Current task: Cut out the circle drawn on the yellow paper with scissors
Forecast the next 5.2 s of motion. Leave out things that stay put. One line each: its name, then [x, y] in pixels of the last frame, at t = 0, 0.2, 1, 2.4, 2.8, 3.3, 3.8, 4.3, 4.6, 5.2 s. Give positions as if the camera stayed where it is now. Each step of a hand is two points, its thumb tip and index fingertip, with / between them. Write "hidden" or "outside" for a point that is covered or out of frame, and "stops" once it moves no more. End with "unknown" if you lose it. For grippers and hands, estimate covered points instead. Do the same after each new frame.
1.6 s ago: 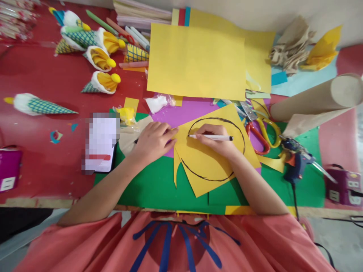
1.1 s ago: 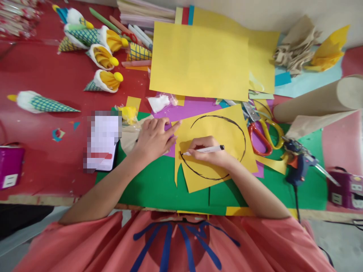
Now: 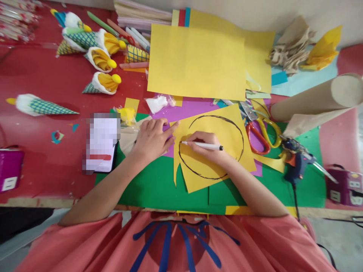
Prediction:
white marker pen: [204, 145] [202, 147] [206, 139] [224, 147] [212, 153] [201, 148] [201, 143] [205, 136] [208, 133] [211, 150]
left hand: [172, 135]/[178, 124] [172, 135]/[178, 124] [171, 135]/[177, 124] [176, 143]/[181, 139] [176, 141]/[183, 128] [173, 138]/[183, 128] [173, 137]/[182, 127] [173, 138]/[182, 128] [173, 138]/[182, 128] [139, 111]/[140, 113]
right hand: [186, 143]/[187, 145] [185, 145]/[185, 148] [191, 132]/[192, 135] [213, 142]/[213, 132] [202, 156]/[195, 142] [185, 147]/[189, 149] [187, 141]/[186, 140] [192, 134]/[191, 132] [196, 130]/[196, 128] [199, 156]/[198, 138]

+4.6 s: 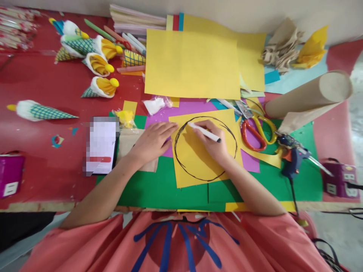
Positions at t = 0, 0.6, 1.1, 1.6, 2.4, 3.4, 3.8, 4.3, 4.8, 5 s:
yellow paper with drawn circle: [205, 148] [204, 149] [196, 145] stops
white marker pen: [205, 132] [209, 148] [223, 138] [212, 132] [198, 139] [190, 144] [171, 118] [126, 90] stops
black marker cap: [138, 145] [138, 145] [138, 147] [175, 129] [180, 137] [168, 144] [146, 133] [135, 105] stops
left hand: [172, 138]/[180, 128] [137, 113]/[139, 115] [143, 148]/[141, 149] [178, 130]/[182, 126] [182, 139]/[179, 135] [183, 146]/[181, 143] [156, 126]/[161, 120] [156, 122]/[152, 122] [176, 141]/[175, 144] [175, 133]/[175, 136]
right hand: [193, 130]/[193, 127] [198, 155]/[196, 137] [210, 135]/[203, 127] [223, 130]/[211, 130] [211, 137]/[203, 137] [202, 145]/[194, 144] [215, 136]/[201, 132] [212, 136]/[200, 136] [222, 129]/[226, 129] [218, 132]/[226, 132]

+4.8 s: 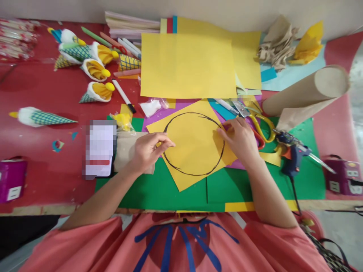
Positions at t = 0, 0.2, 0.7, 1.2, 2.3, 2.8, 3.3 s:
yellow paper with drawn circle: [193, 144] [193, 143] [198, 141] [207, 134] [202, 112] [190, 131] [182, 120]
left hand: [172, 142]/[171, 145] [170, 134]/[171, 137] [170, 133]/[168, 131] [163, 129]/[160, 128] [158, 126]/[153, 137] [160, 127]/[157, 118] [141, 126]/[161, 118]
right hand: [219, 128]/[223, 128] [215, 132]/[223, 132] [213, 135]/[224, 128] [229, 130]/[240, 119] [232, 111]/[233, 102] unknown

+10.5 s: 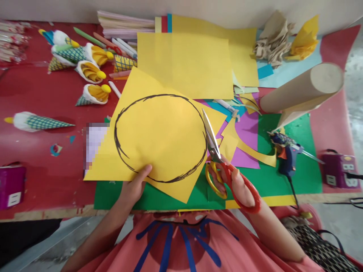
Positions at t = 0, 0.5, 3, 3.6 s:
right hand: [234, 169]/[216, 176] [230, 169]/[212, 169] [243, 169]/[224, 183] [234, 169]/[216, 176]

